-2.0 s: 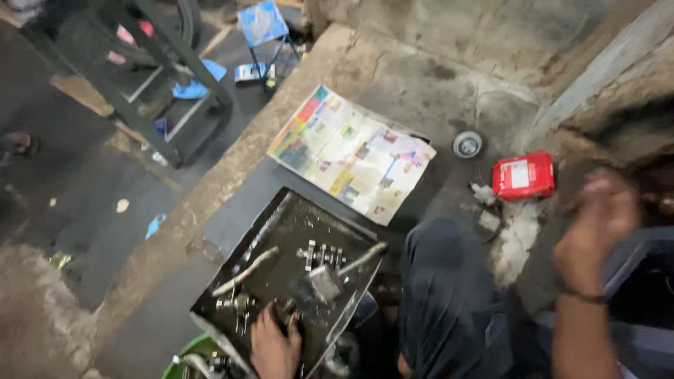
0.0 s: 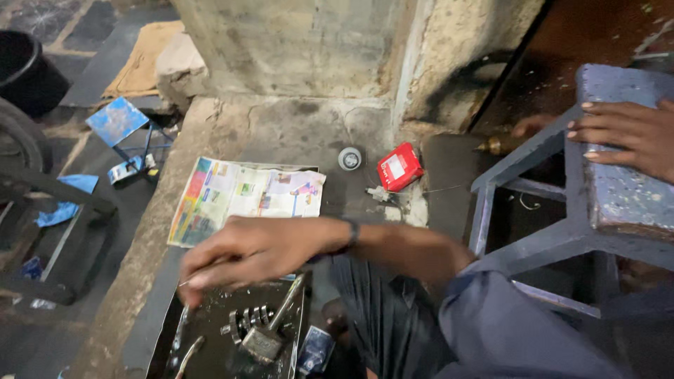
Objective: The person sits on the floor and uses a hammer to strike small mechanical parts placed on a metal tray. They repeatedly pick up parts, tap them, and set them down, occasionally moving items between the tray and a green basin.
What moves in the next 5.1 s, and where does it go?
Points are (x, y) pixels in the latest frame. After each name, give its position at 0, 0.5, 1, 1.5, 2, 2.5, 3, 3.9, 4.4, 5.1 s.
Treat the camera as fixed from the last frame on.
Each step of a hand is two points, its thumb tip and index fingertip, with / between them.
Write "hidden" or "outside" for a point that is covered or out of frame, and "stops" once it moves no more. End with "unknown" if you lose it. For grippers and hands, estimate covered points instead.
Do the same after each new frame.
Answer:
wooden-handled paintbrush: (272, 328) (272, 328) (272, 328) (273, 323) (233, 350) (218, 359) (220, 361) (220, 354) (213, 367) (219, 346)
right hand: (201, 282)/(199, 299) (96, 190)/(111, 216) unknown

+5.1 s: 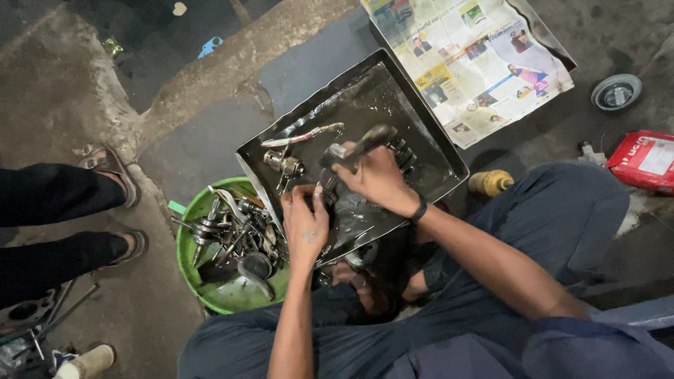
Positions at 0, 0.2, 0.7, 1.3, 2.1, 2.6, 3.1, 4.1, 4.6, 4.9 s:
wooden-handled paintbrush: (353, 152) (344, 159) (352, 159) (355, 155) (350, 201) (349, 198) (352, 200) stops
left hand: (317, 190)/(309, 188) (339, 203)/(310, 187) (314, 191)/(309, 185) (331, 206)/(313, 181) (327, 206)/(311, 178) (325, 206)/(308, 182) (325, 209)/(301, 170) (329, 200)/(307, 172) (328, 204)/(300, 171) (329, 201)/(312, 173)
right hand: (337, 168)/(337, 156) (344, 169)/(340, 153) (335, 175)/(337, 159) (337, 177)/(340, 157) (343, 208)/(335, 185) (346, 209)/(341, 187) (346, 208)/(340, 188) (346, 204)/(342, 186) (353, 201)/(347, 183) (349, 206)/(340, 184)

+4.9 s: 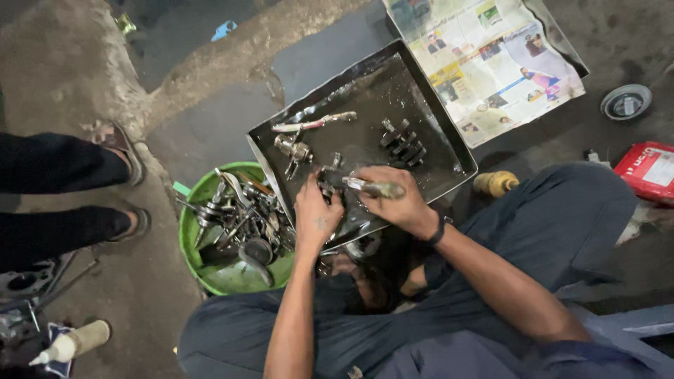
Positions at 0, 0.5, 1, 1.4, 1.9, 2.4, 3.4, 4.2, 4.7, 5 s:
wooden-handled paintbrush: (363, 185) (369, 181) (388, 156) (389, 148) (380, 167) (398, 159) (385, 142) (428, 129) (418, 130) (416, 136)
metal gear shaft: (329, 184) (331, 178) (332, 174) (324, 180) (332, 194) (335, 192) (337, 171) (326, 168) (334, 171) (337, 174)
left hand: (336, 190)/(321, 161) (337, 189)/(316, 160) (347, 181)/(317, 159) (322, 172)/(325, 161) (323, 174)/(336, 175) (329, 175)/(342, 180) (341, 180)/(326, 154) (339, 172)/(336, 147) (342, 170)/(325, 146) (340, 177)/(327, 146)
right hand: (357, 195)/(349, 173) (361, 189)/(354, 172) (372, 165)/(371, 149) (361, 165)/(363, 149) (350, 170)/(349, 153) (354, 162)/(354, 147) (357, 154)/(361, 137) (380, 160)/(379, 142) (376, 163)/(382, 134) (376, 164)/(376, 141)

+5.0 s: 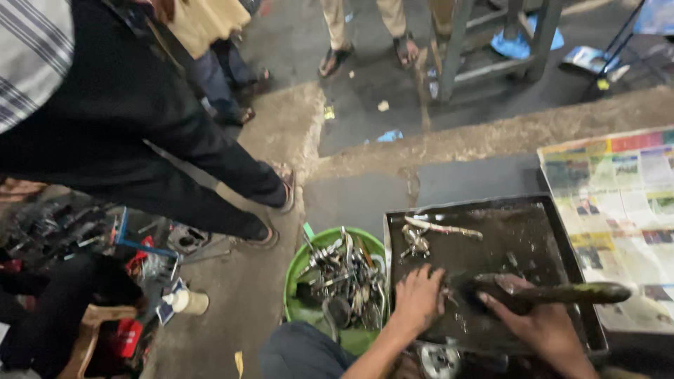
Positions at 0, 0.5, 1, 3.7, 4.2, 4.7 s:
wooden-handled paintbrush: (537, 294) (542, 289) (559, 289) (460, 337) stops
left hand: (445, 293)/(444, 261) (456, 287)/(443, 259) (448, 292)/(440, 266) (443, 296)/(444, 274) stops
right hand: (486, 300)/(493, 279) (492, 278)/(507, 262) (501, 290)/(506, 269) (469, 333)/(405, 336) (496, 291)/(468, 295) (481, 305)/(451, 288)

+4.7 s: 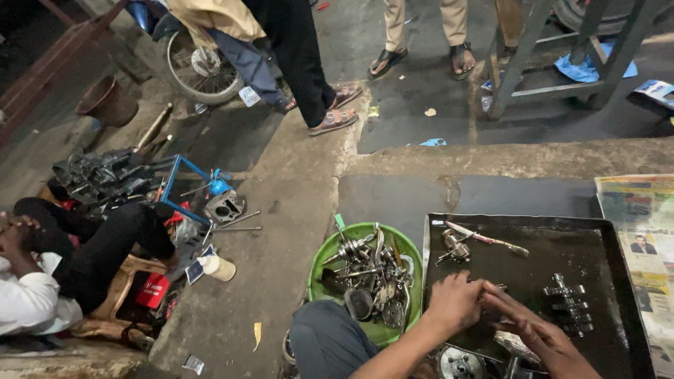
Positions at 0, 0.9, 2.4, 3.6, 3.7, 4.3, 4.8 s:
wooden-handled paintbrush: (516, 351) (516, 351) (516, 351) (516, 351) (516, 351) (530, 290) (533, 278)
metal gear shaft: (487, 294) (486, 292) (484, 292) (473, 291) (477, 291) stops
left hand: (478, 303)/(482, 284) (480, 304)/(486, 280) (480, 303)/(482, 286) (463, 305)/(465, 285) (466, 303)/(467, 277) (462, 310)/(468, 283) (469, 303)/(470, 280)
right hand: (528, 319)/(493, 298) (504, 318)/(493, 298) (527, 314)/(508, 313) (514, 377)/(495, 329) (512, 345)/(506, 313) (511, 307)/(521, 289) (501, 286)/(526, 278)

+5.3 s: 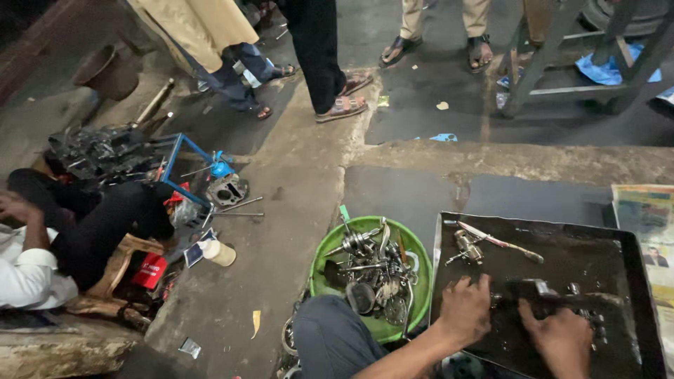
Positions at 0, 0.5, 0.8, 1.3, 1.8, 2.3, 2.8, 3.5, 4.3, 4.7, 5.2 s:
wooden-handled paintbrush: (553, 294) (544, 289) (544, 292) (542, 303) (552, 296) (583, 311) (563, 301) (590, 318) (563, 339) (567, 339) (573, 339)
metal gear shaft: (493, 301) (490, 298) (491, 299) (488, 301) (486, 303) (483, 306) (494, 311) (479, 316) (466, 309) (463, 297) (463, 297)
left hand: (482, 314)/(484, 275) (486, 319)/(485, 279) (493, 312)/(482, 280) (489, 316)/(488, 274) (482, 306)/(492, 282) (480, 318)/(474, 283) (476, 319)/(489, 297) (485, 302)/(484, 301) (460, 292)/(473, 288) (455, 283)/(472, 281) (465, 285)/(471, 273)
right hand: (525, 311)/(526, 294) (515, 300)/(532, 292) (512, 298)/(531, 288) (507, 303)/(528, 284) (519, 311)/(521, 312) (526, 312)/(538, 305) (520, 312)/(528, 307) (526, 314)/(539, 295) (510, 328)/(515, 308) stops

